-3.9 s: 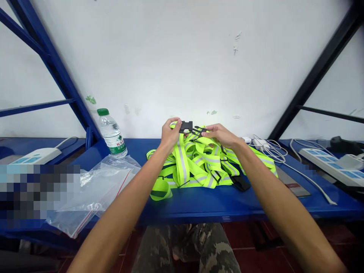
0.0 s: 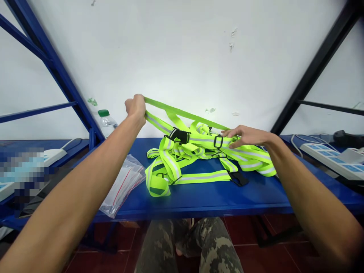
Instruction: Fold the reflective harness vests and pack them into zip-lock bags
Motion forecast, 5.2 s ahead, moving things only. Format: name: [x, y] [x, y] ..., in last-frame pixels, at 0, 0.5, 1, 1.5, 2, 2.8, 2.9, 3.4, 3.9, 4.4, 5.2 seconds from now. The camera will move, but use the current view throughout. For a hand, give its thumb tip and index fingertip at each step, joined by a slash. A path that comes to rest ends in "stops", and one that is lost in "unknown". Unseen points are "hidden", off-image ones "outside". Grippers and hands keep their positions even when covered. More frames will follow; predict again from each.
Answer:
neon yellow reflective harness vest: [185, 139] [186, 140] [188, 143] [181, 142] [185, 133] [188, 117] [190, 116] [198, 136] [196, 151] [202, 152] [208, 143]
right hand: [228, 147]/[228, 146] [236, 136]/[236, 128] [228, 124]/[232, 125] [204, 153]/[199, 150] [200, 122]/[202, 125] [214, 127]/[219, 117] [223, 117]/[229, 111] [228, 115]/[234, 119] [197, 137]/[190, 124] [204, 138]/[203, 130] [219, 99]/[220, 97]

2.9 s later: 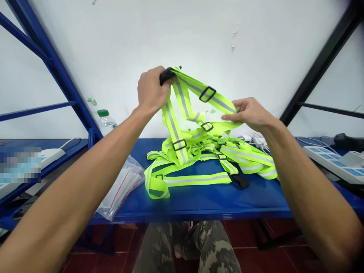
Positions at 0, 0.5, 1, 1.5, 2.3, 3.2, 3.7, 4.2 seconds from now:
neon yellow reflective harness vest: [191, 118] [198, 137] [196, 153] [203, 154] [209, 145] [203, 142] [202, 133] [199, 136]
left hand: [176, 79]/[173, 79] [187, 113]/[176, 117] [194, 145]/[194, 141] [196, 138]/[196, 130] [218, 147]/[212, 133] [154, 98]/[155, 102] [190, 116]/[190, 101] [183, 100]/[186, 108]
right hand: [224, 119]/[231, 113] [230, 117]/[235, 120] [197, 139]/[191, 125] [205, 140]/[204, 131] [220, 100]/[221, 98] [230, 129]/[224, 125] [231, 93]/[231, 94] [227, 107]/[237, 106]

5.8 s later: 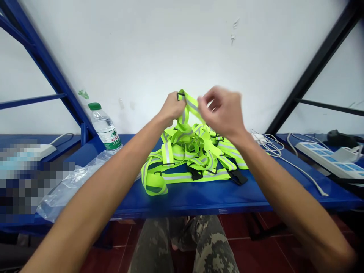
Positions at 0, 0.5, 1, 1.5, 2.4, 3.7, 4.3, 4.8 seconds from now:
neon yellow reflective harness vest: [191, 136] [182, 132] [210, 109] [191, 136] [186, 143] [182, 139] [199, 147] [189, 123]
left hand: [189, 100]/[189, 102] [161, 70]/[159, 74] [155, 90]/[154, 89] [182, 82]/[181, 87] [159, 102]/[154, 100] [126, 59]/[149, 80] [196, 129]/[195, 129] [166, 94]/[163, 97]
right hand: [199, 101]/[200, 107] [202, 137]/[197, 138] [250, 92]/[252, 94] [194, 142]/[182, 126] [200, 158]/[189, 156] [219, 159]/[216, 153] [207, 133]/[207, 121] [236, 106]/[235, 102]

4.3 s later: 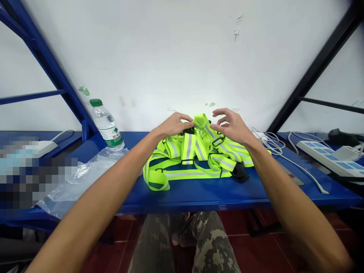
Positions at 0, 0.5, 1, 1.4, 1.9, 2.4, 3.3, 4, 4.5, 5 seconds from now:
neon yellow reflective harness vest: [200, 144] [190, 121] [195, 139] [192, 148] [191, 149] [190, 151] [189, 154] [195, 133] [199, 128] [204, 136]
left hand: [198, 126]/[196, 127] [167, 91]/[165, 94] [182, 115]/[184, 118] [188, 142]/[190, 135] [187, 136]/[190, 136] [182, 139]/[185, 137] [193, 133]/[191, 134] [158, 112]/[162, 105] [144, 99]/[150, 96] unknown
right hand: [208, 130]/[209, 119] [238, 103]/[237, 99] [228, 119]/[219, 115] [204, 133]/[199, 132] [200, 134]/[199, 132] [204, 139]/[203, 141] [200, 143]/[197, 147] [240, 117]/[234, 113] [256, 110]/[253, 108] [248, 106]/[253, 113]

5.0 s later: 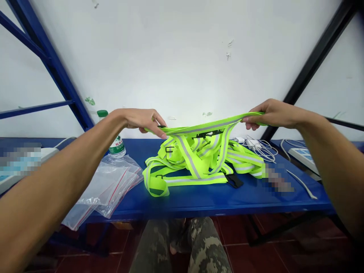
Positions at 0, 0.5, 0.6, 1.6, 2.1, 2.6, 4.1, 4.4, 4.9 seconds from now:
neon yellow reflective harness vest: [202, 144] [195, 119] [190, 147] [192, 155] [196, 164] [194, 166] [192, 169] [191, 170] [195, 169]
right hand: [240, 118]/[245, 124] [247, 114]/[237, 114] [235, 150]/[225, 145] [236, 172]/[225, 167] [237, 187]/[232, 178] [221, 183]/[220, 173] [198, 199]/[192, 193] [196, 199]/[190, 192] [199, 202]/[192, 194]

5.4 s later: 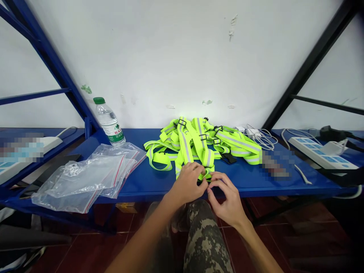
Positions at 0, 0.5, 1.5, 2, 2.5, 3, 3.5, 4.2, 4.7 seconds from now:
neon yellow reflective harness vest: [195, 154] [195, 152] [195, 156] [194, 158] [193, 162] [192, 159] [195, 160] [195, 163] [195, 167]
left hand: [204, 179]/[206, 176] [206, 186]/[206, 176] [198, 177]/[197, 168] [195, 170]/[193, 172] [204, 196]/[194, 178] [197, 169]/[190, 169] [193, 167]/[193, 164] [192, 167]/[190, 174] [196, 165]/[194, 164]
right hand: [209, 189]/[206, 187] [212, 180]/[205, 177] [208, 177]/[205, 176] [205, 176]/[202, 175] [205, 190]/[198, 182] [200, 174]/[199, 171] [198, 185]/[198, 177] [204, 176]/[200, 174] [201, 173]/[196, 171]

